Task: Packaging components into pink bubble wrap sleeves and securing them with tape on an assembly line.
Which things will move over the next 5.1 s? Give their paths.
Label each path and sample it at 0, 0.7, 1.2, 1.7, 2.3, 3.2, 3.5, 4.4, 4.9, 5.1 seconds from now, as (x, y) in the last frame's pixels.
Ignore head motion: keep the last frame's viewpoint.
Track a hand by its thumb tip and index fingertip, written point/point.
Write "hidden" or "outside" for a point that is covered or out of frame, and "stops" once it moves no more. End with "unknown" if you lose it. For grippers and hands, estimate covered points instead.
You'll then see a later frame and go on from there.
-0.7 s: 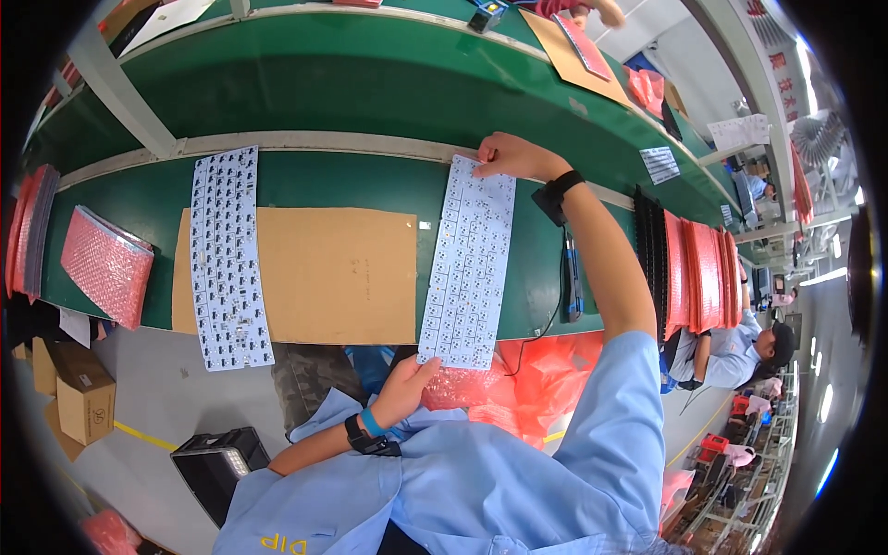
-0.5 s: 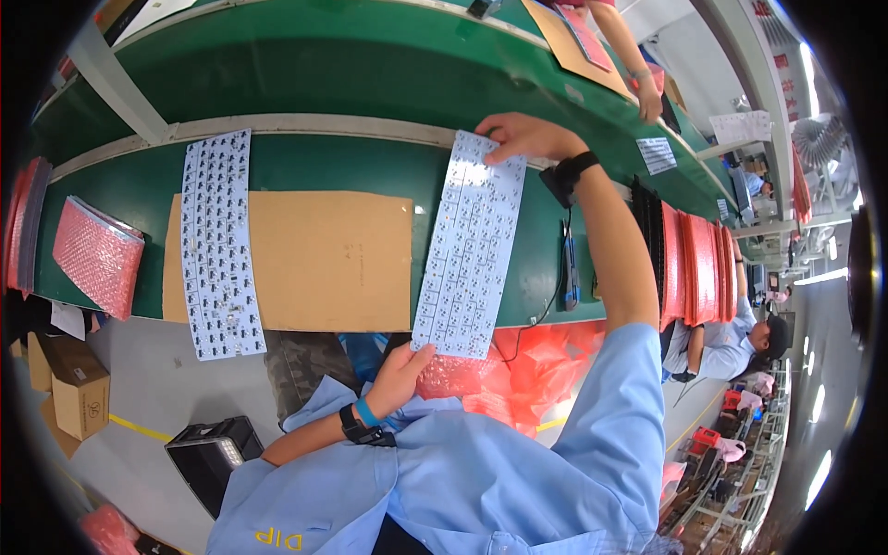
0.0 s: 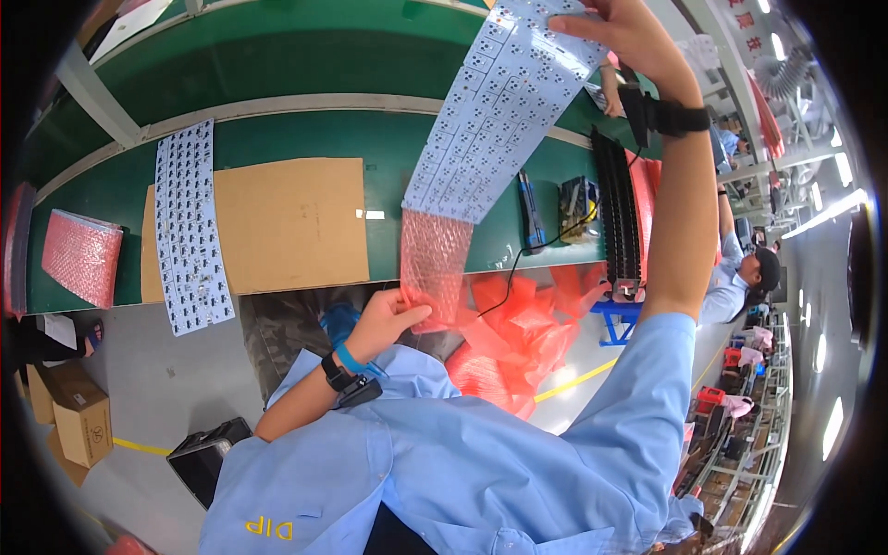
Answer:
white keyboard circuit board: (497, 108) (727, 191) (709, 228) (783, 272) (793, 281) (748, 190) (689, 299) (539, 315) (575, 335) (600, 386)
pink bubble wrap sleeve: (434, 257) (505, 281) (498, 280) (548, 255) (548, 214) (497, 200) (630, 237) (452, 253) (420, 225) (454, 214)
left hand: (424, 311)/(431, 305) (413, 295)/(410, 279) (432, 302)/(448, 286) (505, 260)/(483, 221) (518, 200)/(495, 155) (422, 170)/(467, 166) (475, 217)/(545, 242) (473, 334)/(485, 327) (411, 191)/(412, 168) (373, 133)/(350, 78)

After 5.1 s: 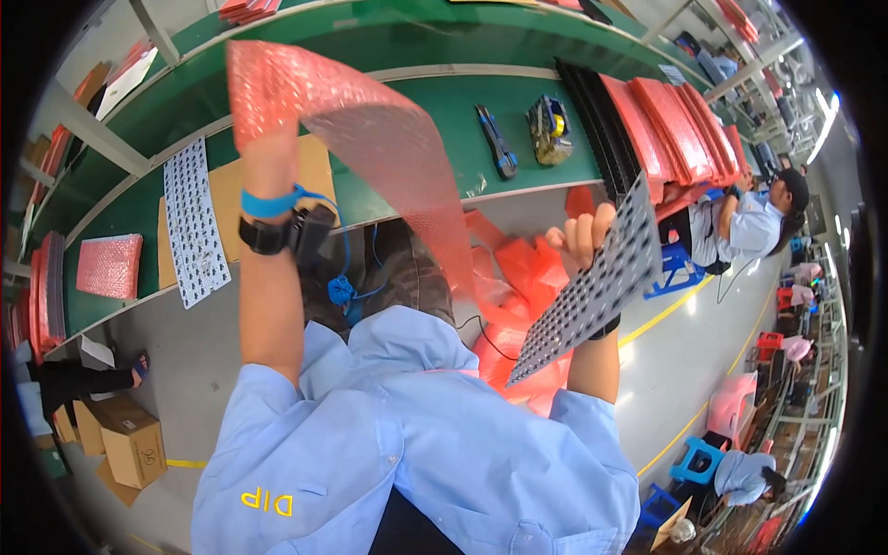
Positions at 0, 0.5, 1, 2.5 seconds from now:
white keyboard circuit board: (594, 289) (469, 299) (448, 201) (451, 219)
pink bubble wrap sleeve: (382, 139) (426, 177) (379, 103) (375, 200)
left hand: (291, 93)/(271, 63) (386, 145)/(357, 112) (348, 143)/(301, 107) (409, 239)/(420, 233)
right hand: (607, 240)/(590, 238) (487, 259)/(480, 257) (441, 135)/(432, 140) (445, 146)/(437, 152)

